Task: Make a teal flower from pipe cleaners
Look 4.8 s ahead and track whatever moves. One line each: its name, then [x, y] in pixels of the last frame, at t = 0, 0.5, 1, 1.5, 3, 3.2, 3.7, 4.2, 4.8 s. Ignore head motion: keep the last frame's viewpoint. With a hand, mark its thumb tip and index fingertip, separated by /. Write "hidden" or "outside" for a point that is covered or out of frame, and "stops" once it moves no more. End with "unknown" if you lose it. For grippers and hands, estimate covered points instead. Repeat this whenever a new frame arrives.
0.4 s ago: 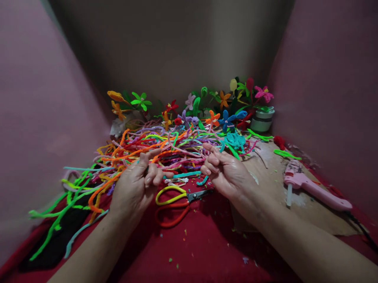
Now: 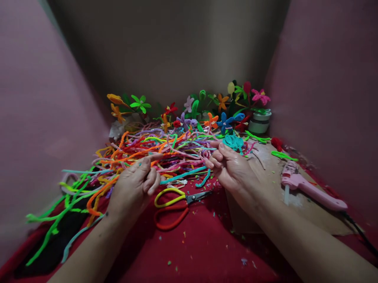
long teal pipe cleaner: [184, 175] [190, 185] [201, 175] [199, 165] [192, 160] [197, 166] [199, 169] [203, 172] [208, 178]
left hand: [154, 161]/[164, 156] [168, 178]/[182, 180] [199, 170]/[208, 156] [198, 172]/[201, 171] [190, 169]/[190, 168] [193, 175]/[195, 174] [194, 180]/[198, 177] [196, 183]/[200, 183] [199, 186]/[201, 187]
right hand: [218, 144]/[216, 144] [227, 139]/[228, 140] [225, 139]/[228, 141] [224, 140]/[225, 137] [219, 143]/[218, 137] [224, 136]/[222, 135] [223, 145]/[226, 139] [233, 145]/[229, 140] [244, 150]/[240, 151]

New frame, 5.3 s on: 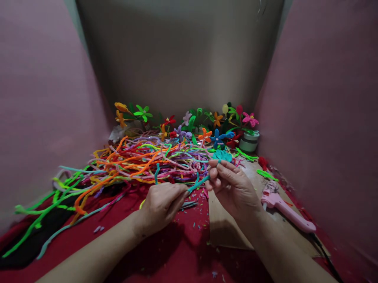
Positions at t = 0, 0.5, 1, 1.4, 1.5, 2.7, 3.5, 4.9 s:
long teal pipe cleaner: [192, 189] [195, 191] [191, 195] [203, 206] [213, 226] [189, 229] [184, 240] [184, 230]
red and yellow scissors: [185, 206] [185, 206] [185, 206] [185, 206] [185, 206] [160, 205] [175, 208] [173, 207]
left hand: [185, 196]/[188, 196] [187, 198]/[192, 196] [189, 199]/[197, 197] [197, 216]/[199, 221] [198, 240]/[194, 252] [173, 209]/[172, 206] [171, 212]/[190, 194] [167, 204]/[179, 197]
right hand: [217, 166]/[213, 162] [218, 168]/[212, 167] [210, 172]/[203, 170] [228, 168]/[216, 167] [244, 161]/[234, 161] [203, 183]/[212, 188] [199, 190]/[212, 192] [199, 186]/[206, 191]

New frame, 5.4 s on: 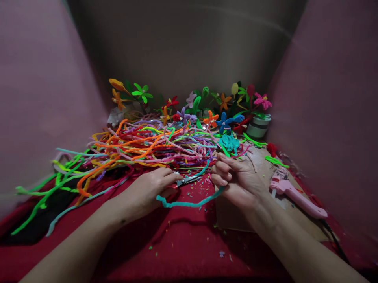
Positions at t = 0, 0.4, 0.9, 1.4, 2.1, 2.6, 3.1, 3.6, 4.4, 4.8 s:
long teal pipe cleaner: [193, 205] [181, 176] [181, 171] [177, 165] [175, 170] [186, 162] [184, 170] [179, 178] stops
left hand: [180, 194]/[190, 183] [190, 182]/[200, 179] [178, 168]/[183, 167] [172, 164]/[170, 160] [168, 159]/[170, 160] [163, 149]/[170, 149] [164, 143]/[170, 151] [163, 143]/[164, 157] [158, 147]/[161, 154] [161, 149]/[164, 157]
right hand: [220, 157]/[225, 158] [221, 157]/[225, 153] [222, 155]/[229, 156] [215, 160]/[217, 153] [194, 153]/[193, 153] [184, 171]/[179, 178] [185, 178]/[183, 177] [180, 183]/[185, 193] [183, 182]/[178, 186] [182, 187]/[178, 186]

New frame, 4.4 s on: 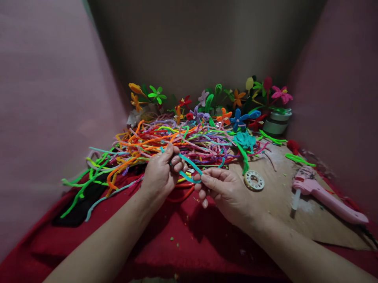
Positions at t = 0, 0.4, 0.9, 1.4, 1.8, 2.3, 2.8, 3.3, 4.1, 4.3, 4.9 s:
long teal pipe cleaner: [196, 171] [198, 172] [198, 172] [197, 173] [200, 169] [200, 172] [202, 166] [192, 159] [191, 154] [190, 155] [191, 167]
left hand: [175, 144]/[178, 151] [178, 146]/[181, 154] [179, 147]/[183, 153] [197, 160]/[197, 163] [202, 170]/[200, 168] [200, 168]/[200, 166] [203, 173]/[202, 171] [202, 171]/[202, 169] [205, 169]/[202, 172] [202, 167]/[199, 172] [194, 159]/[193, 161]
right hand: [202, 177]/[197, 181] [201, 181]/[197, 181] [199, 180]/[198, 181] [204, 173]/[200, 174] [207, 171]/[206, 172] [208, 171]/[209, 170] [211, 167]/[207, 174] [200, 176]/[201, 183] [200, 178]/[197, 185] [200, 177]/[198, 185] [196, 183]/[203, 189]

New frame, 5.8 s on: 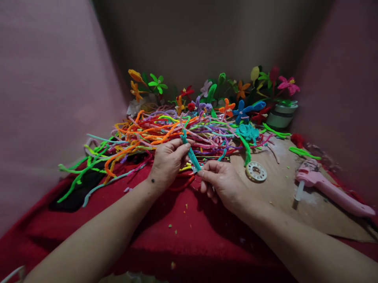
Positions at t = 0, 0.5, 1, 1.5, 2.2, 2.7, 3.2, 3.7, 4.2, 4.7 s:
long teal pipe cleaner: [191, 154] [194, 152] [199, 164] [203, 160] [215, 150] [212, 150] [215, 148] [218, 147] stops
left hand: [191, 144]/[195, 143] [196, 144]/[198, 147] [204, 154]/[199, 162] [205, 152]/[204, 155] [214, 170]/[208, 177] [213, 172]/[207, 178] [211, 173]/[210, 173] [216, 181]/[213, 182] [209, 171]/[208, 174] [207, 164]/[209, 176]
right hand: [196, 171]/[203, 177] [197, 169]/[202, 177] [203, 165]/[195, 170] [200, 167]/[199, 168] [211, 158]/[212, 157] [209, 156]/[208, 158] [211, 154]/[212, 155] [215, 150]/[217, 151] [213, 153]/[214, 154] [211, 155]/[212, 159]

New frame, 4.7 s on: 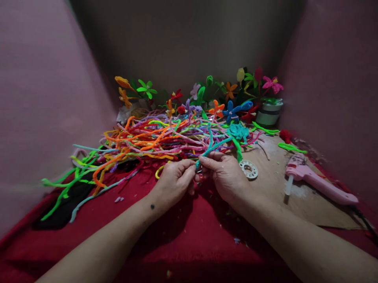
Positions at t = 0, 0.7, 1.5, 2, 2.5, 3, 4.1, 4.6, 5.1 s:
long teal pipe cleaner: [208, 151] [205, 151] [210, 151] [214, 143] [215, 139] [212, 140] [209, 146] [214, 142] [216, 141]
red and yellow scissors: [162, 171] [162, 171] [162, 171] [173, 171] [181, 166] [182, 168] [182, 170] [177, 168] [174, 160]
left hand: [198, 166]/[200, 179] [199, 165]/[197, 172] [186, 167]/[182, 173] [170, 176]/[174, 168] [174, 174]/[189, 160] [171, 175]/[188, 160] [171, 177]/[187, 166] [173, 176]/[184, 166] [170, 170]/[178, 155]
right hand: [200, 157]/[201, 161] [198, 161]/[200, 162] [199, 158]/[202, 160] [207, 148]/[211, 148] [209, 146]/[212, 145] [207, 150]/[209, 149] [206, 155]/[213, 150] [207, 147]/[209, 151] [207, 147]/[209, 149]

